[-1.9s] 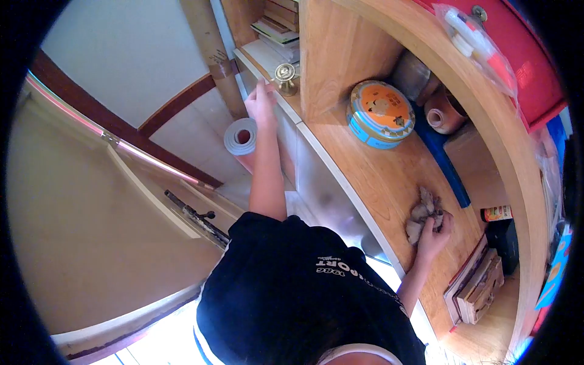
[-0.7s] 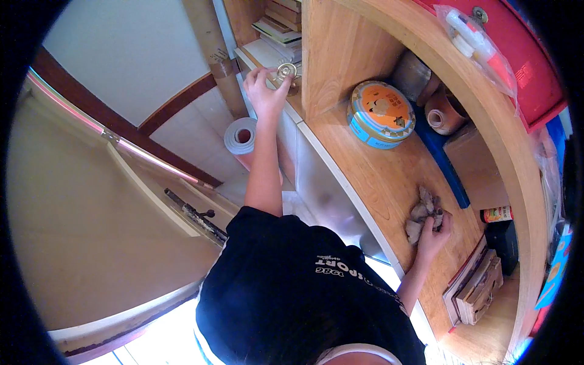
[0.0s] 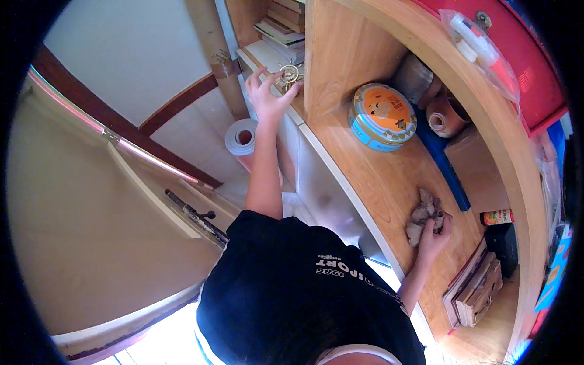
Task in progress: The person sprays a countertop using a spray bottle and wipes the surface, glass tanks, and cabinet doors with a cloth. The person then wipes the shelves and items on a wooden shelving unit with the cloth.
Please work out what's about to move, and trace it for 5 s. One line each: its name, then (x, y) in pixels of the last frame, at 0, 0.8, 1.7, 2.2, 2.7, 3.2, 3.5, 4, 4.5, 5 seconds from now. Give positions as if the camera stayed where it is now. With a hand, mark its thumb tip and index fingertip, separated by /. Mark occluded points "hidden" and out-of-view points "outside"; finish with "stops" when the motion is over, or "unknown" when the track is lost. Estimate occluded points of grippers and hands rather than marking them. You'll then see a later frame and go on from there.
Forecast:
left hand: (294, 87)/(281, 72) (285, 83)/(280, 78) (276, 66)/(274, 59) (284, 80)/(276, 70) (280, 77)/(282, 79) (285, 80)/(283, 80) (284, 81)/(285, 80) (249, 88)/(266, 85) (252, 83)/(268, 78) (251, 84)/(269, 83)

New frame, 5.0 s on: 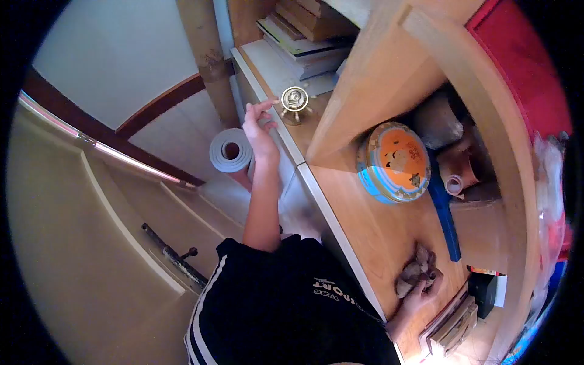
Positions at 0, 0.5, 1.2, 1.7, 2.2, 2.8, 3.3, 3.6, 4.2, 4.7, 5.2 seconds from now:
brass ship's wheel ornament: (295, 99) (294, 98) (293, 97) (280, 137) (348, 183) (357, 180) stops
grey cleaning cloth: (416, 270) (415, 270) (414, 271) (414, 273) (414, 271) (415, 271) (412, 272) (411, 270) (398, 295) (398, 302) (398, 300)
red and cream panelled door: (100, 251) (100, 251) (100, 251) (100, 251) (100, 251) (100, 251) (100, 251) (98, 213) (118, 147) (96, 47) (174, 123)
left hand: (245, 106)/(268, 107) (266, 121)/(260, 118) (294, 111)/(279, 102) (276, 141)/(258, 130) (341, 183)/(323, 158) (349, 188)/(329, 158) outside (206, 356)/(149, 327) (261, 269)/(212, 276) (285, 179)/(243, 166) (324, 238)/(329, 238)
right hand: (423, 277)/(430, 268) (420, 279)/(429, 268) (421, 280)/(432, 270) (420, 277)/(430, 269) (420, 276)/(431, 268) (421, 276)/(431, 267) (418, 277)/(433, 266) (418, 275)/(433, 264) (402, 300)/(413, 295) (396, 311)/(407, 309) (397, 310)/(408, 305)

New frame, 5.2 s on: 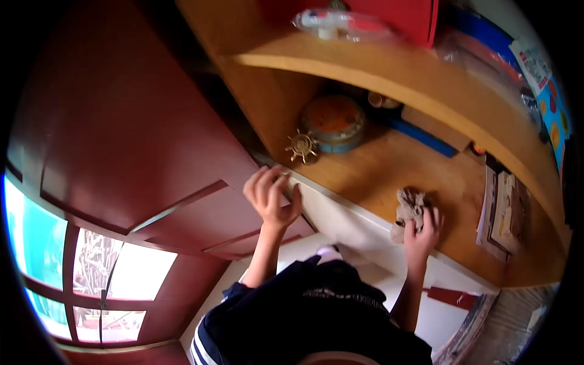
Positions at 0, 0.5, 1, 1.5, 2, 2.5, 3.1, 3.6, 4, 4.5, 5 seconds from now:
grey cleaning cloth: (410, 210) (399, 184) (442, 227) (442, 224) (375, 181) (457, 201) (374, 152) (449, 181) stops
left hand: (289, 181)/(283, 173) (289, 153)/(282, 141) (288, 152)/(291, 148) (275, 170)/(283, 175) (335, 196)/(323, 202) (296, 188)/(289, 195) (325, 197)/(315, 198) (279, 173)/(281, 155) (268, 169)/(286, 158) (260, 167)/(279, 157) (260, 163)/(282, 161)
right hand: (416, 218)/(424, 208) (393, 193)/(401, 185) (442, 230)/(450, 227) (438, 230)/(446, 221) (370, 198)/(375, 186) (462, 197)/(472, 192) (374, 149)/(380, 140) (454, 176)/(462, 170) stops

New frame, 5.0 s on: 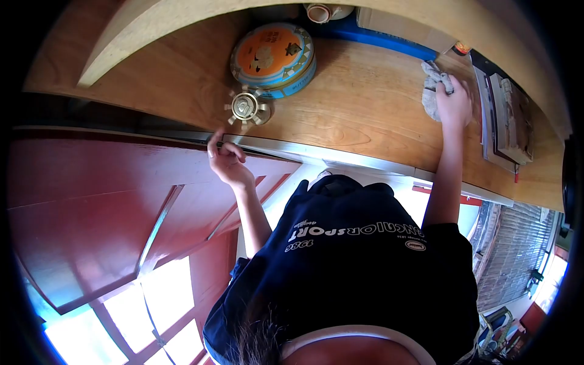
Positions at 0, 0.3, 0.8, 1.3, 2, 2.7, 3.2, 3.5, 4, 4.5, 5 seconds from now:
grey cleaning cloth: (433, 89) (433, 89) (426, 85) (456, 109) (418, 88) (370, 68) (387, 77) (397, 83) (433, 74) (464, 164) (509, 183)
left hand: (205, 154)/(229, 135) (203, 158)/(232, 162) (295, 161)/(288, 171) (368, 150)/(349, 157) (371, 155)/(355, 156) (369, 148)/(353, 155) (371, 152)/(352, 156) (370, 146)/(349, 153) (370, 141)/(351, 152) (369, 137)/(350, 149) (370, 138)/(349, 147)
right hand: (440, 83)/(449, 74) (440, 82)/(448, 74) (427, 76)/(434, 68) (458, 90)/(465, 87) (422, 74)/(426, 61) (370, 50)/(371, 38) (351, 49)/(349, 38) (395, 86)/(395, 67) (442, 61)/(447, 55) (467, 173)/(473, 164) (511, 191)/(516, 187)

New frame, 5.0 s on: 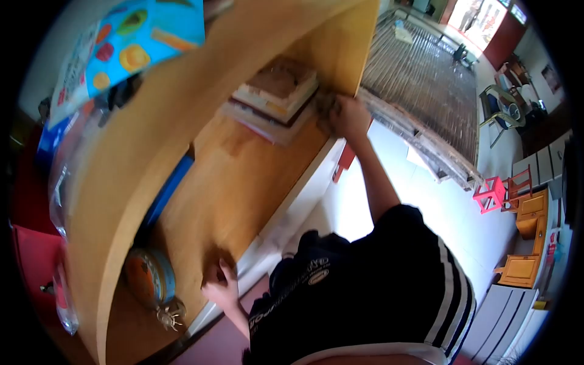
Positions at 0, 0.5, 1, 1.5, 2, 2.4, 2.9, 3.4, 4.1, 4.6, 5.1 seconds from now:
grey cleaning cloth: (328, 111) (399, 11) (359, 86) (358, 106) (300, 189) (349, 132) (282, 231) (243, 284) (289, 218) (353, 115) (325, 174)
left hand: (220, 259)/(222, 275) (222, 263)/(224, 276) (226, 262)/(227, 276) (227, 261)/(227, 276) (230, 263)/(226, 279) (225, 265)/(224, 281) (237, 285)/(241, 298) (269, 345)/(276, 350) (274, 337)/(278, 339) (248, 297)/(257, 299) (340, 218)/(339, 218)
right hand: (336, 110)/(335, 101) (407, 22)/(413, 13) (370, 72)/(375, 71) (365, 93)/(371, 93) (305, 189)/(312, 175) (351, 137)/(356, 130) (281, 223)/(281, 224) (239, 280)/(241, 284) (292, 217)/(287, 221) (360, 111)/(357, 110) (331, 164)/(324, 165)

